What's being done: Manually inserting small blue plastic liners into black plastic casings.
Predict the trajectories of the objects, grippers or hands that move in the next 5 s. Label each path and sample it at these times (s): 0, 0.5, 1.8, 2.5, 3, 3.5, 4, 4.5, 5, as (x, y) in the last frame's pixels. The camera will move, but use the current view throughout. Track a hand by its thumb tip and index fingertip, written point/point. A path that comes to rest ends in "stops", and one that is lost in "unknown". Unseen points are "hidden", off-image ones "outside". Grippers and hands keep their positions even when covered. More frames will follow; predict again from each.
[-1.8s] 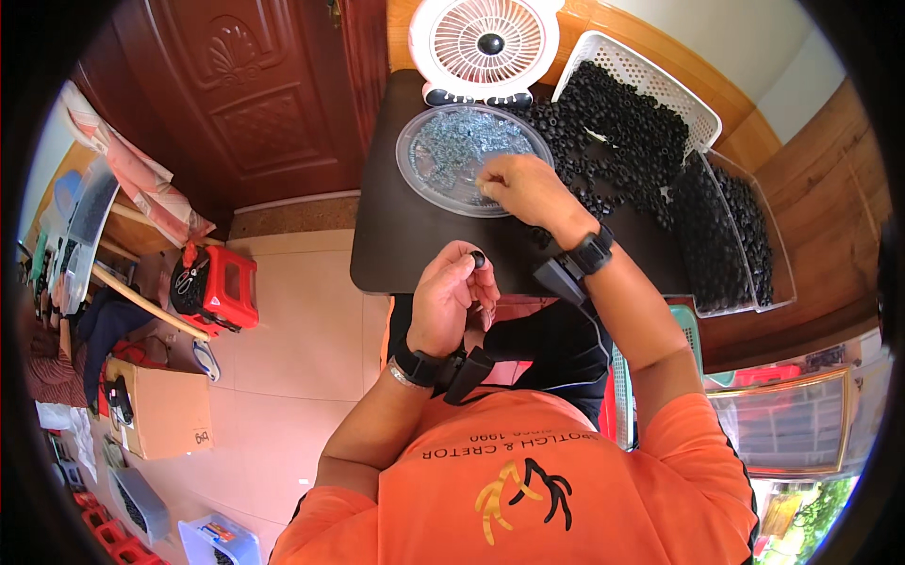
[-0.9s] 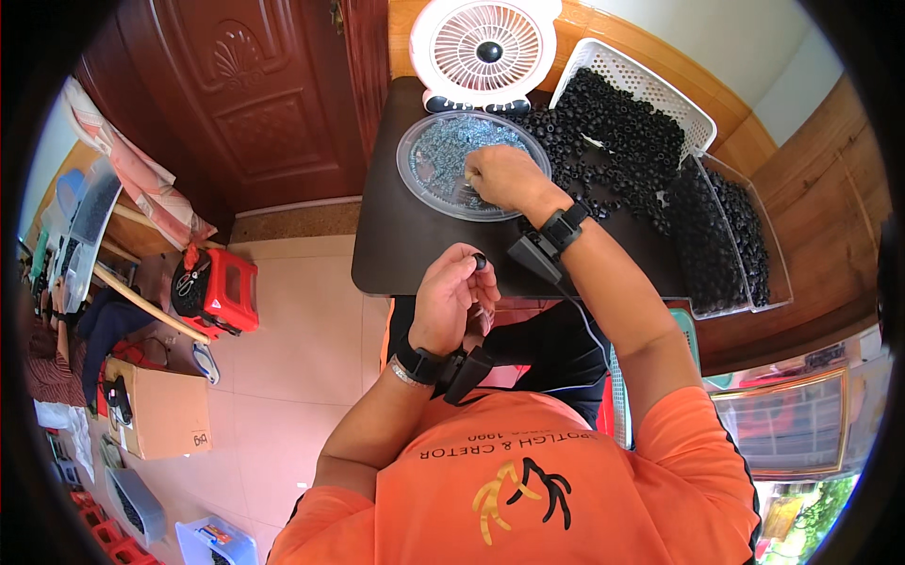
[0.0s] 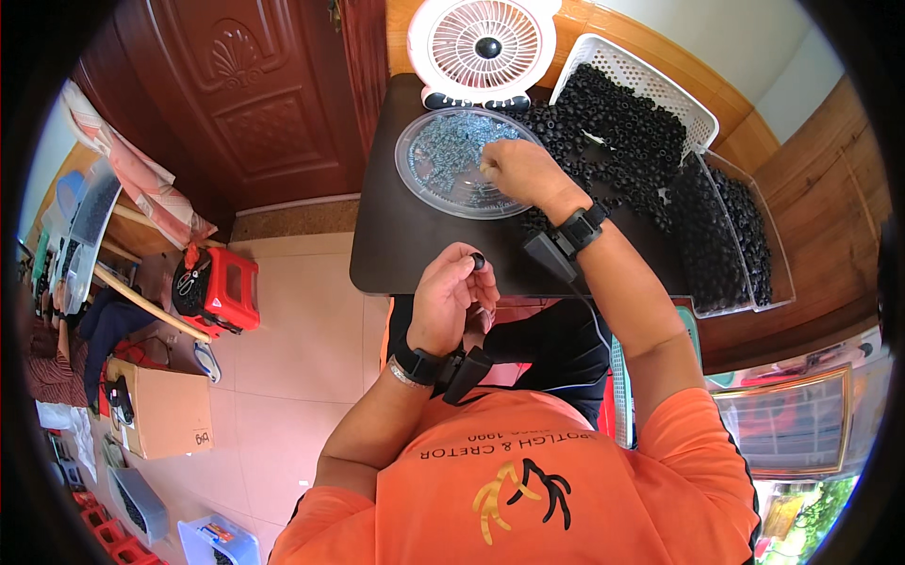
black plastic casing: (478, 261) (477, 263) (502, 130) (503, 140) (506, 146) (494, 137) (498, 143) (486, 135) (491, 138)
left hand: (466, 259)/(481, 266) (465, 261)/(479, 266) (492, 122)/(503, 129) (491, 133)/(502, 143) (496, 133)/(507, 151) (483, 128)/(497, 140) (491, 133)/(499, 143) (474, 125)/(486, 135) (479, 128)/(493, 139)
right hand: (491, 167)/(496, 166) (503, 174)/(495, 167) (513, 130)/(509, 138) (510, 128)/(507, 156) (509, 136)/(507, 164) (511, 141)/(506, 145) (515, 145)/(511, 153) (513, 142)/(516, 156) (506, 145)/(503, 146)

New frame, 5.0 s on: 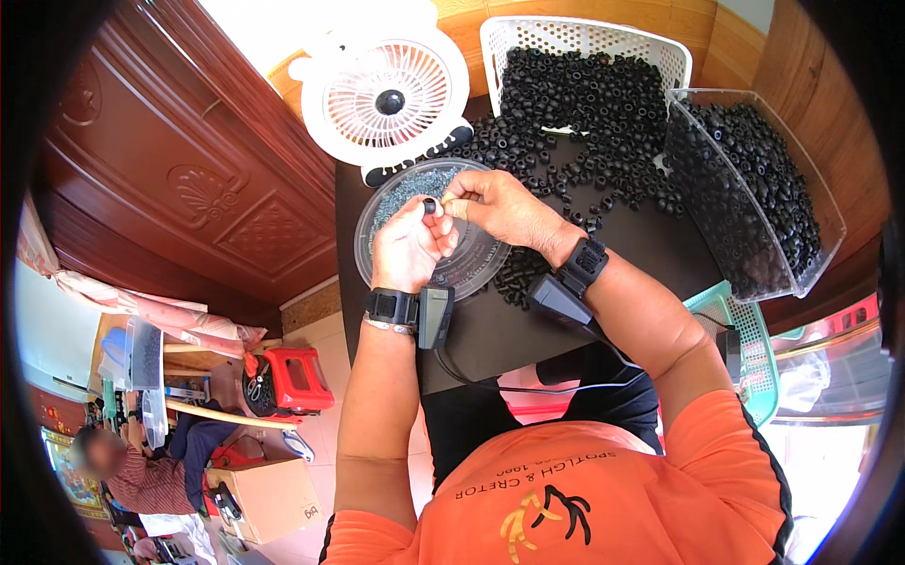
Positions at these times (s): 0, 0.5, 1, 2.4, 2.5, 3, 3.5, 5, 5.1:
black plastic casing: (430, 206) (446, 211) (432, 209) (455, 206) (466, 211) (468, 211) (474, 213) (471, 217) (463, 217)
small black plastic cap: hidden hidden hidden (558, 197) (526, 186) (472, 188) (477, 189) (465, 204) (459, 204)
left hand: (413, 203)/(433, 207) (434, 209)/(448, 209) (416, 205)/(437, 196) (442, 205)/(459, 208) (450, 210)/(466, 213) (455, 209)/(470, 216) (465, 212)/(477, 219) (460, 215)/(474, 220) (453, 214)/(469, 214)
right hand: (448, 207)/(449, 205) (457, 194)/(460, 190) (445, 217)/(441, 201) (564, 207)/(559, 197) (533, 195)/(523, 183) (477, 182)/(472, 181) (482, 187)/(473, 189) (469, 210)/(471, 202) (466, 229)/(466, 202)

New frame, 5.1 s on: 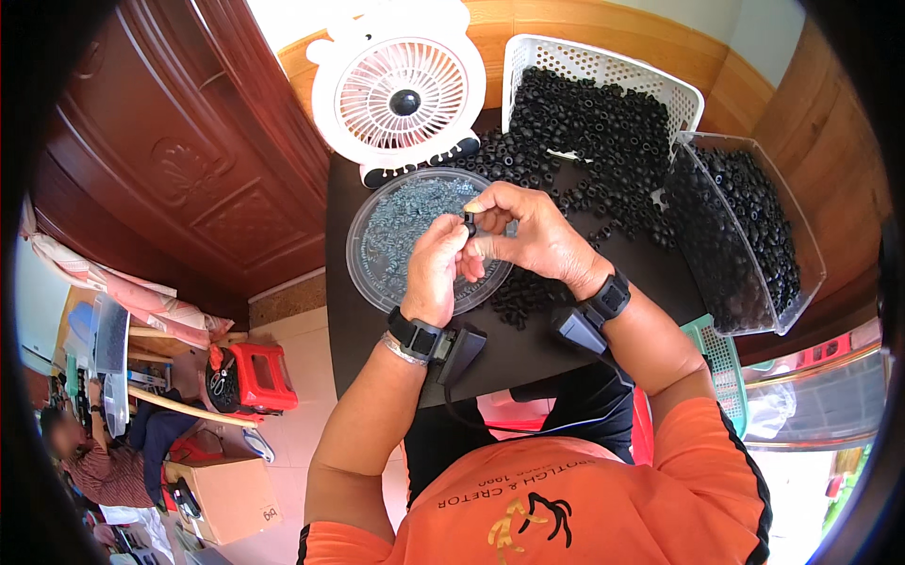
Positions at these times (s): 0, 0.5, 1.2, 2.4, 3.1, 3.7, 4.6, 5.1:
black plastic casing: (470, 230) (470, 235) (471, 233) (790, 291) hidden hidden hidden hidden
left hand: (460, 226)/(475, 228) (456, 222)/(478, 229) (453, 225)/(479, 234) (349, 284)/(382, 282) (324, 334)/(333, 333) (318, 329)/(327, 327) (327, 328)/(336, 325) (339, 341)/(351, 342)
right hand: (474, 244)/(476, 216) (469, 251)/(475, 220) (473, 245)/(479, 221) (776, 274)/(789, 263) (775, 278)/(777, 281) (771, 279)/(772, 282) (560, 397)/(559, 395) (525, 276)/(524, 272)

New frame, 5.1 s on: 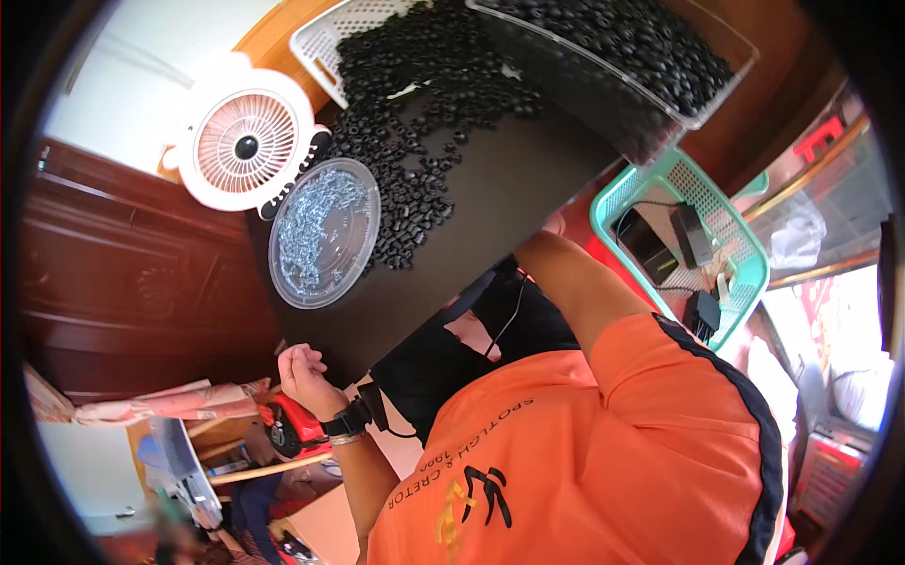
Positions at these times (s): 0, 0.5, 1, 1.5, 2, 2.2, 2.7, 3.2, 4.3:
black plastic casing: hidden hidden hidden hidden hidden (413, 171) (325, 200) (317, 229) (288, 231)
left hand: (296, 350)/(305, 346) (299, 340)/(310, 336) (305, 350)/(315, 346) (304, 356)/(315, 351) (303, 336)/(320, 332) (266, 295)/(292, 291) (299, 223)/(323, 217) (309, 227)/(324, 224) (281, 238)/(294, 231)
right hand: (451, 213)/(451, 209) (500, 262)/(513, 262) (507, 259)/(506, 254) (516, 300)/(517, 293) (426, 159)/(422, 152) (421, 168)/(416, 162) (340, 208)/(322, 190) (325, 240)/(306, 220) (354, 223)/(350, 217)

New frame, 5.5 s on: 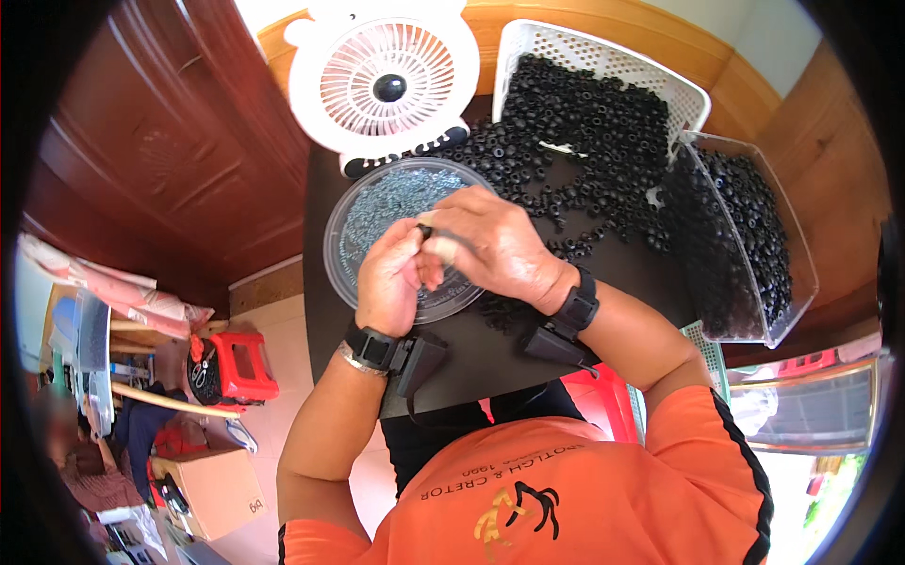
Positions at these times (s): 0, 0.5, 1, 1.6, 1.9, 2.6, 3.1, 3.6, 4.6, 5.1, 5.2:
black plastic casing: (423, 232) (426, 240) (422, 238) (433, 237) (446, 245) (462, 251) (457, 248) (459, 251) (445, 245) stops
small black plastic cap: hidden hidden hidden hidden (581, 242) (501, 222) (465, 230) (465, 240) (445, 233) (443, 241) (443, 242)
left hand: (414, 228)/(433, 230) (415, 235)/(433, 240) (407, 234)/(426, 242) (420, 235)/(437, 241) (433, 241)/(449, 252) (452, 250)/(470, 252) (446, 247)/(464, 249) (447, 247)/(465, 253) (430, 241)/(451, 236) (422, 236)/(448, 242) (422, 237)/(450, 243)
right hand: (439, 241)/(435, 224) (538, 215)/(542, 197) (794, 286)/(796, 278) (627, 262)/(628, 254) (585, 251)/(590, 243) (511, 222)/(501, 215) (476, 231)/(464, 222) (477, 242)/(468, 233) (447, 261)/(451, 227) (443, 267)/(447, 238) (444, 266)/(448, 238)

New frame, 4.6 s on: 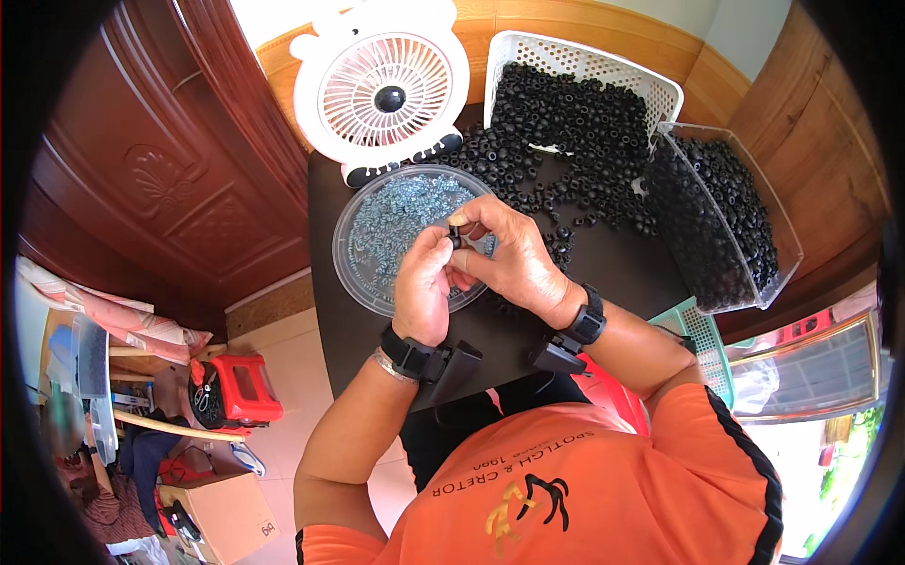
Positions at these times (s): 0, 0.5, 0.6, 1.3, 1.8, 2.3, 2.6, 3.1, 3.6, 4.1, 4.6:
black plastic casing: hidden hidden hidden hidden hidden hidden hidden hidden hidden (513, 170) (444, 230)
left hand: (440, 239)/(458, 234) (431, 234)/(456, 239) (432, 236)/(458, 240) (443, 239)/(466, 240) (439, 237)/(468, 242) (442, 244)/(467, 261) (440, 242)/(465, 255) (439, 239)/(453, 257) (441, 236)/(454, 256) (436, 232)/(448, 249) (441, 233)/(453, 219)
right hand: (457, 256)/(459, 224) (455, 262)/(458, 234) (455, 261)/(458, 233) (461, 257)/(462, 229) (463, 255)/(466, 223) (461, 264)/(464, 241) (462, 264)/(463, 242) (611, 162)/(629, 145) (582, 176)/(580, 169) (519, 175)/(515, 165) (456, 241)/(443, 217)

